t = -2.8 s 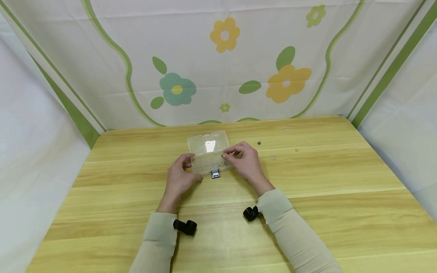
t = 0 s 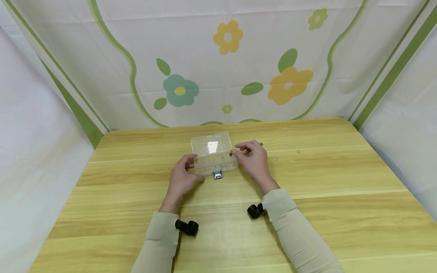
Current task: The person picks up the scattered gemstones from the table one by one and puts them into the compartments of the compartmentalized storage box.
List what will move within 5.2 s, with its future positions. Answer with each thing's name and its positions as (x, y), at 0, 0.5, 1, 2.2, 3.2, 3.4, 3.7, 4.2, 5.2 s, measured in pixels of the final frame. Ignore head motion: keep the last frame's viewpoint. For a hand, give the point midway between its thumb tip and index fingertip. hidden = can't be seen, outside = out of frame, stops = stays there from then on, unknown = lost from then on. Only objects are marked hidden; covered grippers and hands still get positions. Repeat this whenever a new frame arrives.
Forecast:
dark green gemstone: (262, 144) (262, 144) (262, 144) (260, 144) (260, 144) (260, 144) (257, 143) (253, 143) (247, 143)
right hand: (233, 150) (250, 144) (262, 143) (261, 144) (261, 145) (261, 145) (258, 144) (254, 143) (248, 143)

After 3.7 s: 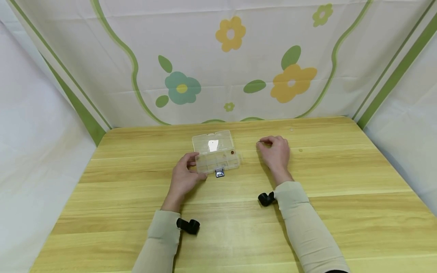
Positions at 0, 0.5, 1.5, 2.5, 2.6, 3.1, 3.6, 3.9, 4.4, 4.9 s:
dark green gemstone: (259, 142) (255, 141) (249, 141) (238, 145) (237, 145) (231, 147) (220, 155) (218, 158) stops
right hand: (260, 142) (256, 141) (250, 141) (238, 145) (237, 146) (231, 149) (220, 157) (217, 162) stops

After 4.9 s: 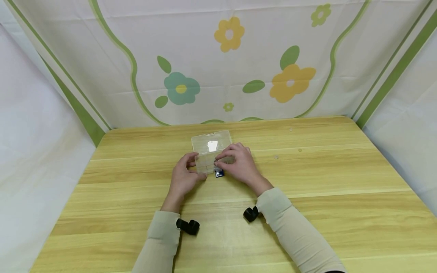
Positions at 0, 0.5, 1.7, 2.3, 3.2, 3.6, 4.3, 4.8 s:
right hand: (215, 163) (215, 163) (234, 152) (262, 146) (280, 150) (277, 154) (277, 156) (274, 154)

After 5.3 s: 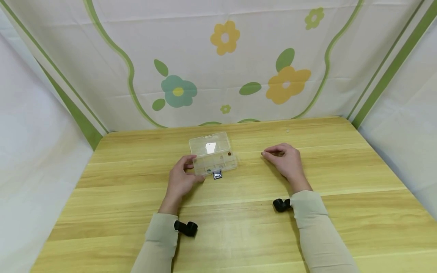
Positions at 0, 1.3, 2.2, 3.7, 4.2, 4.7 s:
clear whitish gemstone: (262, 152) (238, 154) (217, 155) (210, 158) stops
right hand: (265, 153) (239, 155) (217, 156) (210, 159) stops

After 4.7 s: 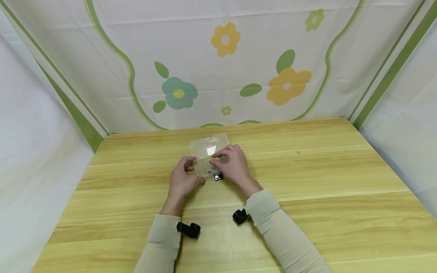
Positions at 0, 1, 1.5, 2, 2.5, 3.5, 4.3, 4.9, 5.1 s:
right hand: (211, 160) (227, 154) (241, 152) (267, 149) (288, 149) (304, 152) (301, 153) stops

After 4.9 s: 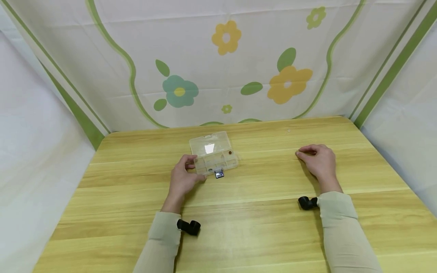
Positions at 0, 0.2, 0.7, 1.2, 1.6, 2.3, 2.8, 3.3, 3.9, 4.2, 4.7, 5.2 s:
amber yellow gemstone: (297, 152) (297, 152) (297, 151) (294, 151) (282, 150) (264, 149) (251, 150) (233, 153) (214, 156) (206, 159) (202, 163) (201, 164)
right hand: (301, 152) (301, 152) (300, 152) (297, 150) (286, 151) (268, 150) (254, 151) (235, 154) (214, 157) (206, 161) (202, 165) (201, 166)

